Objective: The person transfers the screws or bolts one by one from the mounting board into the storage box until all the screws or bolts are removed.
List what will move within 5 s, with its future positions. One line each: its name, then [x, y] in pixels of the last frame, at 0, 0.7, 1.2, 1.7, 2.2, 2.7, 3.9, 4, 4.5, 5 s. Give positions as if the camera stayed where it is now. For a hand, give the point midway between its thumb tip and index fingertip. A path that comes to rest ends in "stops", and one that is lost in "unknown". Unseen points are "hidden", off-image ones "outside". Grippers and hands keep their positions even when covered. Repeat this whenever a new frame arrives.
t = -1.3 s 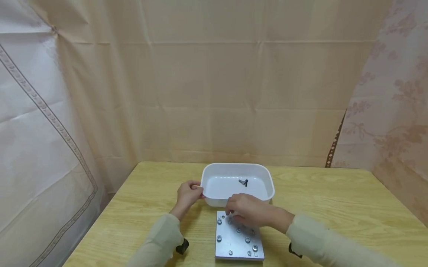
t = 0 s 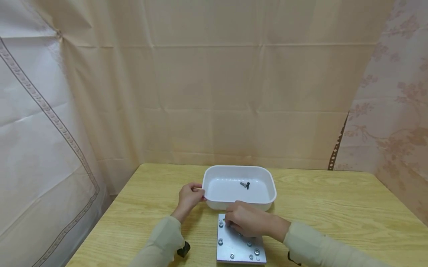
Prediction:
thin silver bolt: [230, 224] [231, 222] [231, 222] [231, 222] [231, 223] [231, 205] [239, 182] [238, 181] [239, 181] [237, 189]
right hand: [229, 227] [229, 225] [229, 225] [229, 225] [229, 219] [230, 204] [238, 179] stops

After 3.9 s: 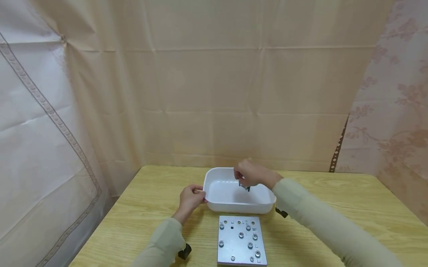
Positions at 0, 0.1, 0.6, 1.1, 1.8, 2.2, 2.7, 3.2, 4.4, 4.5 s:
thin silver bolt: [239, 184] [239, 183] [240, 182] [238, 191] [232, 194] stops
right hand: [238, 180] [239, 179] [240, 178] [237, 178] [236, 192] [239, 207] [242, 220] [241, 229] [239, 238] [239, 238]

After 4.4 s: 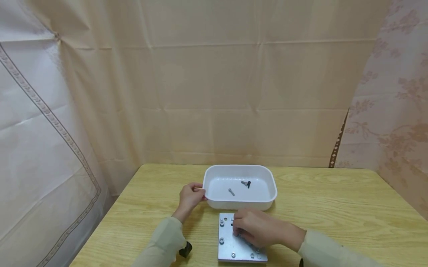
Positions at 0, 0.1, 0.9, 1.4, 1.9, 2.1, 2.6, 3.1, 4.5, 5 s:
silver socket bolt: [239, 232] [239, 232] [240, 229] [240, 230] [239, 214] [237, 207] [237, 195] [241, 188] [238, 182] [237, 185]
right hand: [239, 236] [239, 236] [239, 233] [239, 230] [238, 212] [236, 205] [235, 193] [238, 186] [238, 178] [236, 179]

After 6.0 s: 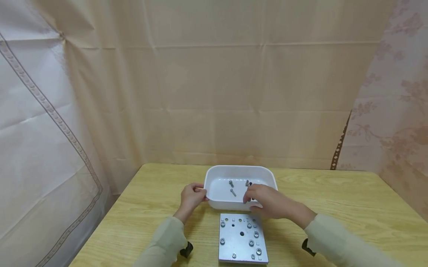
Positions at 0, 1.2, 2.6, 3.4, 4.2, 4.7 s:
silver socket bolt: [256, 234] [255, 231] [255, 234] [256, 233] [256, 231] [252, 213]
right hand: [248, 207] [254, 234] [254, 237] [255, 236] [255, 230] [252, 215]

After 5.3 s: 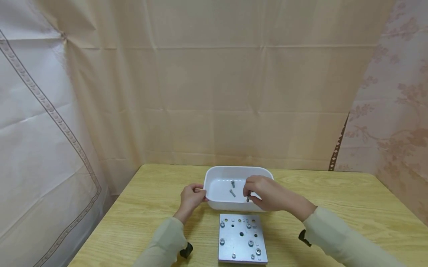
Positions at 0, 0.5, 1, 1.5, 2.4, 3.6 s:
silver socket bolt: [248, 198] [244, 193] [245, 190] [246, 188] [246, 184] [235, 184]
right hand: [247, 199] [244, 192] [245, 188] [245, 185] [245, 181] [243, 189]

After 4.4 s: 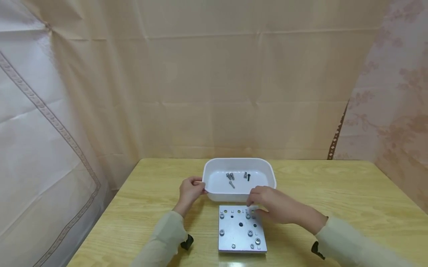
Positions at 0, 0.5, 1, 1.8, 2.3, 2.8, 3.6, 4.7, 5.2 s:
silver socket bolt: [250, 233] [250, 233] [250, 233] [252, 235] [252, 235] [251, 235] [251, 234] [250, 233] [253, 223]
right hand: [252, 210] [255, 226] [256, 235] [256, 242] [255, 243] [256, 242] [256, 241] [255, 234] [253, 224]

